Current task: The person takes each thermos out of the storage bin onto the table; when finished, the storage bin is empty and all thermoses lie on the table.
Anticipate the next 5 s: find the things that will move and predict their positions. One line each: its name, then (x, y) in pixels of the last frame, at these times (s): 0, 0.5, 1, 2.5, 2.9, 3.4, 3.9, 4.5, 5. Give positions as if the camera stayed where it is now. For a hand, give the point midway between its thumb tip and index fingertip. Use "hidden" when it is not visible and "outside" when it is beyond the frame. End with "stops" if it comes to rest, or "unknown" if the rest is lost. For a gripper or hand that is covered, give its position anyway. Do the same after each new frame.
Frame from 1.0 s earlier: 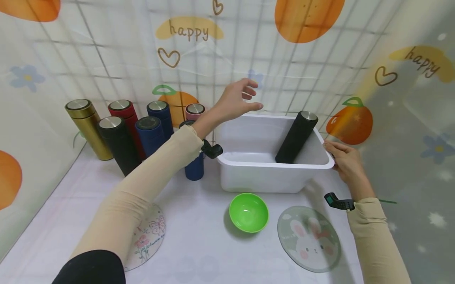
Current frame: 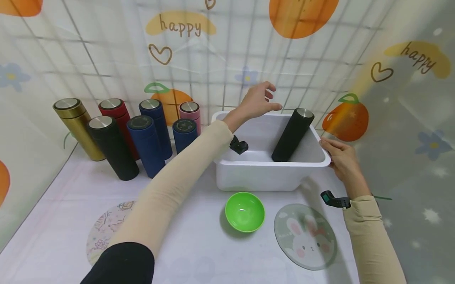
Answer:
black thermos with silver top: (293, 135) (293, 135) (293, 136) (297, 130) (297, 123) (299, 118) (299, 109) (272, 99) (245, 103)
left hand: (277, 99) (289, 105) (301, 112) (309, 111) (309, 104) (310, 101) (310, 92) (276, 77) (243, 80)

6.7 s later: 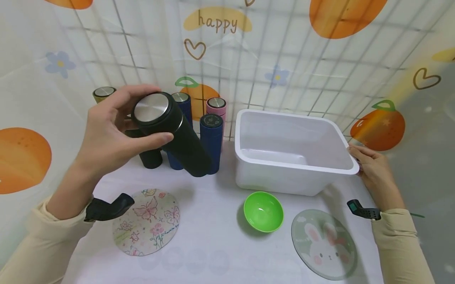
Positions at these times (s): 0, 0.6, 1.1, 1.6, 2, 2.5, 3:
black thermos with silver top: (176, 136) (133, 147) (103, 148) (92, 142) (100, 137) (102, 135) hidden
left hand: (162, 116) (118, 128) (85, 130) (76, 123) (87, 115) (91, 111) unknown

